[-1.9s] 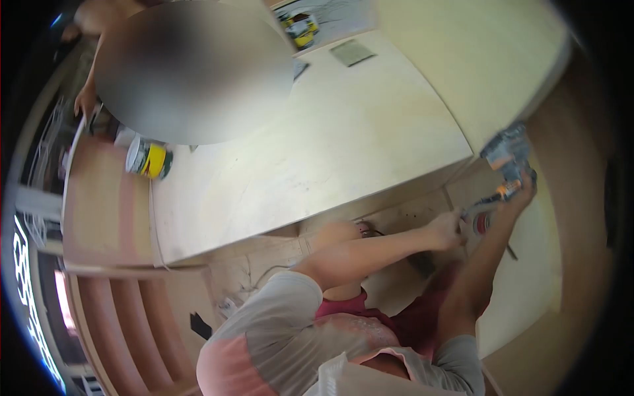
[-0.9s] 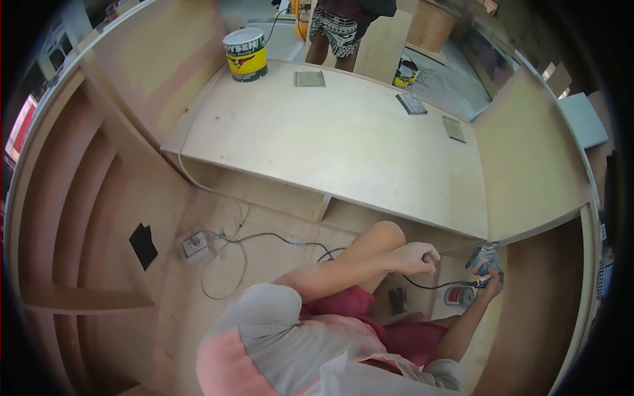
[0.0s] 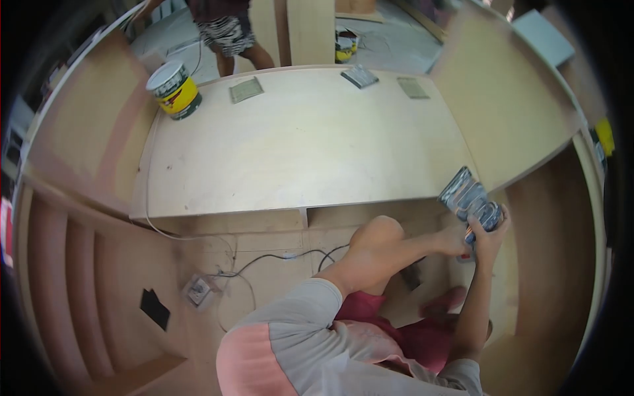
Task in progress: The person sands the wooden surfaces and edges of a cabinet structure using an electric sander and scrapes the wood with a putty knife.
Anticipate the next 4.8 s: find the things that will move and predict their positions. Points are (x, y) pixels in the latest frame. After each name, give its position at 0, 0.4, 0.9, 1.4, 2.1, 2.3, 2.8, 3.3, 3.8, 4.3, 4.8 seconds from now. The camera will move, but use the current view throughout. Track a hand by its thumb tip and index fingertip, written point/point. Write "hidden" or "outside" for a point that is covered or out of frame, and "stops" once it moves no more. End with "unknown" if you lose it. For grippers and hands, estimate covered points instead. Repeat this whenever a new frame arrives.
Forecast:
grey and orange corded electric sander: (471, 200) (487, 204) (515, 200) (518, 190) (529, 184) (526, 189) (529, 187) (534, 187) (527, 190) stops
left hand: (470, 251)/(472, 245) (477, 242)/(478, 236) (503, 226)/(500, 223) (498, 233)/(497, 212) (453, 182)/(446, 157) (455, 184)/(449, 161) stops
right hand: (470, 220)/(495, 205) (485, 219)/(497, 213) (510, 214)/(509, 212) (519, 199)/(526, 204) (532, 191)/(540, 197) (530, 192)/(534, 200) (529, 192)/(542, 198) (530, 194)/(547, 196) (521, 198)/(540, 199) (523, 196)/(544, 199) (529, 193)/(543, 203)

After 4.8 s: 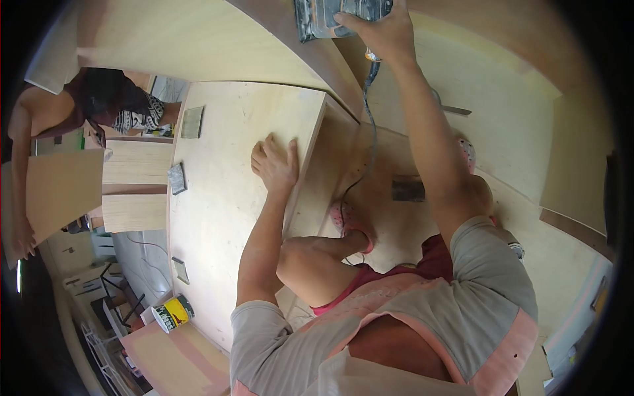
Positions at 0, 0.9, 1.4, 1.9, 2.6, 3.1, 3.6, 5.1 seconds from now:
grey and orange corded electric sander: (337, 15) (326, 13) (319, 15) (317, 17) (305, 29) outside (298, 19) outside
right hand: (344, 17)/outside (331, 23)/outside (329, 20)/outside (327, 24)/outside (316, 34)/outside outside (310, 44)/outside outside

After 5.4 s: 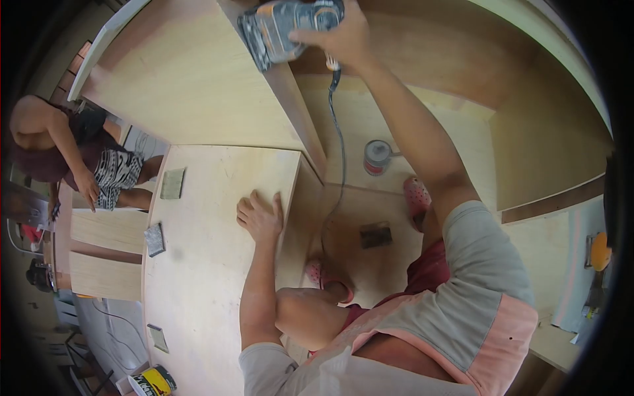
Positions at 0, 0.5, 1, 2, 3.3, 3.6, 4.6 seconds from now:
grey and orange corded electric sander: (286, 30) (292, 40) (291, 25) (281, 31) (258, 29) (277, 64) (281, 37)
right hand: (296, 33)/outside (296, 41)/(323, 6) (296, 24)/outside (290, 29)/(320, 1) (268, 34)/outside (286, 82)/(304, 36) (294, 47)/outside

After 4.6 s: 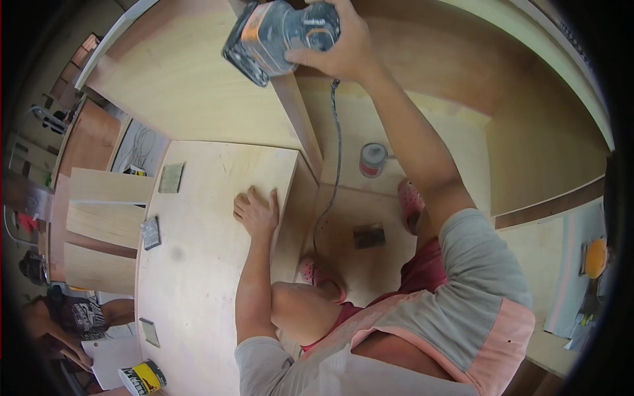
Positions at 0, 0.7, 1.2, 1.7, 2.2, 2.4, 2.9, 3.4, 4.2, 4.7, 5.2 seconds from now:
grey and orange corded electric sander: (279, 38) (304, 91) (303, 72) (308, 46) (318, 99) (307, 92) (312, 111) (309, 116) (308, 120) (314, 103) (312, 100)
right hand: (294, 50)/outside (307, 95)/(336, 68) (310, 79)/(342, 51) (315, 48)/(344, 28) (321, 103)/(346, 87) (316, 99)/(343, 75) (316, 119)/(342, 96) (316, 124)/(339, 95) (315, 132)/(335, 99) (323, 104)/(342, 81) (327, 98)/(340, 78)

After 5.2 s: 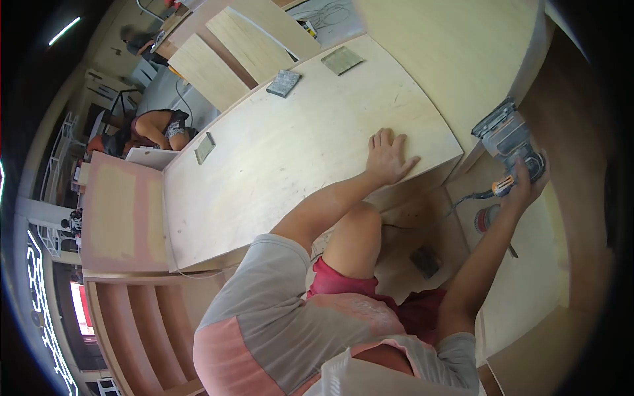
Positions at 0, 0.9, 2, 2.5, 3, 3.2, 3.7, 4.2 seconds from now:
grey and orange corded electric sander: (509, 142) (503, 146) (486, 171) (492, 164) (503, 148) (508, 144) (510, 142) (503, 147)
right hand: (520, 156)/(538, 153) (518, 159)/(521, 157) (493, 171)/(500, 172) (494, 176)/(504, 171) (517, 158)/(523, 158) (521, 154)/(527, 156) (522, 154)/(532, 155) (506, 158)/(525, 160)

